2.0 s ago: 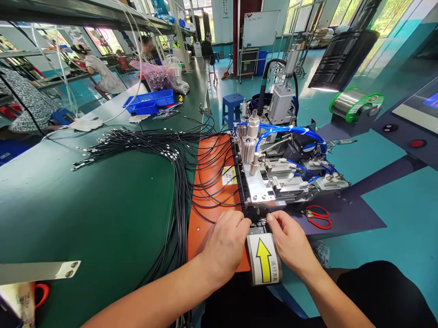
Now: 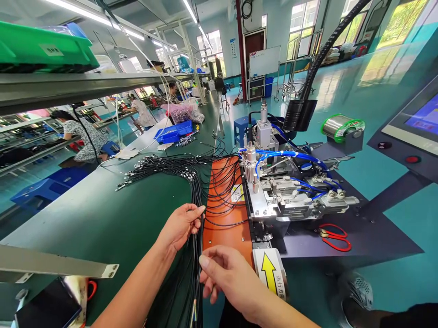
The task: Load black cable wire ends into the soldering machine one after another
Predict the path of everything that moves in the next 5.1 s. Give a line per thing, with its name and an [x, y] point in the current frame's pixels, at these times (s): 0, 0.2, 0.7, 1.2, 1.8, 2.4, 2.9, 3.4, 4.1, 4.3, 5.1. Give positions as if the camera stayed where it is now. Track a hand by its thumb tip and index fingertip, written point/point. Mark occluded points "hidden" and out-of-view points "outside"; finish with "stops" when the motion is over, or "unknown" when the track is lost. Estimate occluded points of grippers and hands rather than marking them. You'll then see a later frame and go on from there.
black cable with stripped wire ends: [203, 228] [204, 236] [265, 246] [272, 240] [272, 238] [270, 238] [268, 236] stops
left hand: [208, 206]/[199, 212] [205, 208]/[198, 213] [264, 247]/[274, 243] [270, 244]/[272, 245] [268, 242]/[270, 244] [269, 243]/[270, 244] [258, 243]/[267, 240] [256, 239]/[266, 239] [257, 239]/[266, 238] [256, 240]/[265, 238] [259, 242]/[265, 239]
right hand: [200, 256]/[200, 262] [201, 254]/[206, 262] [265, 250]/[261, 244] [286, 250]/[286, 240] [281, 237]/[277, 237] [277, 235]/[278, 248] [275, 232]/[276, 244] [273, 230]/[274, 241] stops

